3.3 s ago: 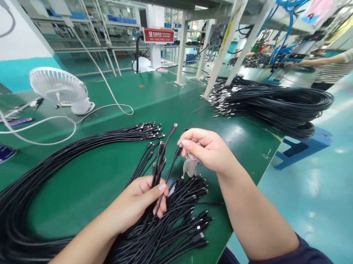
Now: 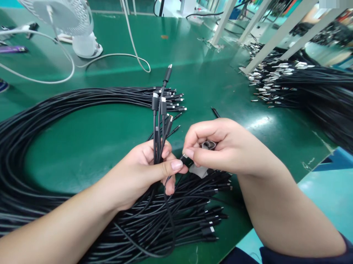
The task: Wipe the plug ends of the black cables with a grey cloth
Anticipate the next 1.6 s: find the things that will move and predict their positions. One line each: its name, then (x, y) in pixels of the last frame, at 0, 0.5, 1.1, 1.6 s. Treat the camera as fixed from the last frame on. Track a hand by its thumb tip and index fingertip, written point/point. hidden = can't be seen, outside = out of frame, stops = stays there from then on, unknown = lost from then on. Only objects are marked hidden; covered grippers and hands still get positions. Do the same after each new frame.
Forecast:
grey cloth: (200, 169) (200, 168) (202, 164) (199, 146)
handful of black cables: (158, 152) (159, 153) (156, 150) (149, 147)
left hand: (190, 162)/(165, 159) (190, 162)/(167, 159) (185, 157)/(162, 157) (185, 153)/(157, 152)
right hand: (187, 155)/(190, 160) (189, 156)/(192, 161) (187, 140)/(189, 147) (194, 140)/(186, 122)

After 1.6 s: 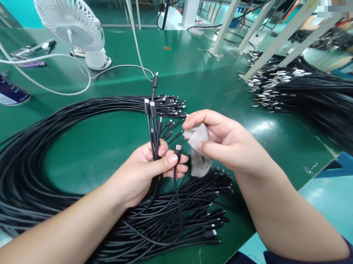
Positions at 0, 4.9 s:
grey cloth: (200, 150) (193, 166)
handful of black cables: (156, 152) (163, 155)
left hand: (187, 157)/(162, 156) (188, 175)/(165, 167)
right hand: (196, 146)/(188, 130) (180, 167)/(183, 169)

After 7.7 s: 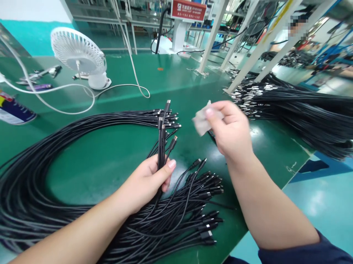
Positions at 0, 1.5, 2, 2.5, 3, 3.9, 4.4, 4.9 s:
grey cloth: (203, 120) (159, 161) (180, 164) (180, 157) (178, 154) (178, 147) (181, 140) (180, 142)
handful of black cables: (162, 161) (170, 173) (169, 166) (159, 157) stops
left hand: (178, 160)/(167, 172) (191, 191)/(182, 192) (189, 177)/(180, 177) (178, 156)/(173, 162) (177, 157)/(170, 160) (181, 160)/(169, 168) (180, 158)/(169, 166) (179, 158)/(169, 167)
right hand: (203, 113)/(200, 114) (177, 156)/(167, 153) (178, 163)/(174, 159) (178, 153)/(181, 153) (176, 151)/(179, 142) (183, 138)/(178, 140) (184, 134)/(183, 128) (187, 136)/(180, 139)

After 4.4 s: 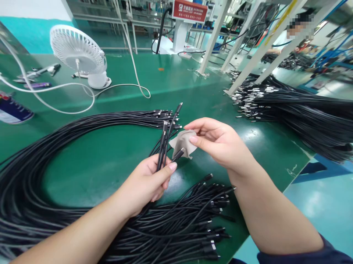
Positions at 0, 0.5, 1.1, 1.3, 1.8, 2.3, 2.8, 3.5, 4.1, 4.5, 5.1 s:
grey cloth: (184, 143) (183, 145) (180, 150) (179, 153) (185, 160) (186, 160) (182, 160) (178, 159) (177, 160) (176, 161) (178, 166)
right hand: (186, 137)/(186, 131) (190, 139)/(183, 142) (189, 150)/(177, 147) (185, 149)/(174, 148) (175, 154)/(183, 157) (181, 150)/(188, 154) (177, 154)/(192, 156) (176, 165)/(182, 157) (174, 158)/(176, 165) (171, 165)/(178, 164) (175, 165)/(182, 169)

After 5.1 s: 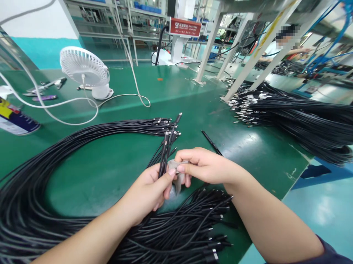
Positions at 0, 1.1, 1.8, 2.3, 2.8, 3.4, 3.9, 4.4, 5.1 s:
grey cloth: (177, 173) (180, 169) (175, 163) (183, 147) (179, 167) (183, 170) (184, 172) (194, 151) (181, 162)
left hand: (180, 168)/(173, 181) (179, 166)/(171, 181) (178, 166)/(172, 179) (175, 163)/(172, 176) (179, 169)/(175, 187) (183, 173)/(179, 184) (182, 169)/(179, 179) (178, 173)/(178, 185) (183, 170)/(181, 177)
right hand: (174, 172)/(181, 176) (177, 177)/(188, 173) (174, 152)/(180, 163) (187, 136)/(187, 146) (177, 171)/(183, 169) (176, 156)/(180, 162) (178, 153)/(181, 161) (191, 136)/(191, 146) (174, 161)/(176, 162)

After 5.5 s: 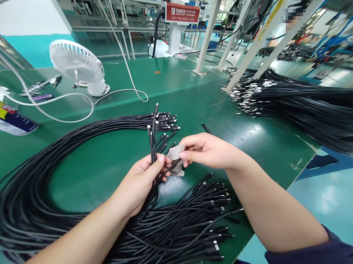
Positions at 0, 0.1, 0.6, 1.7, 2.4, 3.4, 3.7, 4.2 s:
grey cloth: (176, 158) (177, 161) (182, 175) (179, 169) (176, 149) (176, 179) (176, 188) hidden
handful of black cables: (154, 158) (155, 157) (151, 154) (166, 167) (163, 163) (161, 163) (159, 163) (161, 167)
left hand: (171, 154)/(171, 163) (169, 153)/(170, 165) (163, 150)/(165, 162) (178, 173)/(181, 172) (176, 167)/(169, 165) (173, 156)/(174, 162) (169, 153)/(175, 155) (169, 159)/(169, 160)
right hand: (176, 156)/(179, 160) (178, 162)/(182, 166) (198, 188)/(197, 188) (178, 168)/(178, 168) (171, 148)/(174, 147) (168, 180)/(163, 179) (170, 182)/(166, 182) (170, 182)/(165, 182)

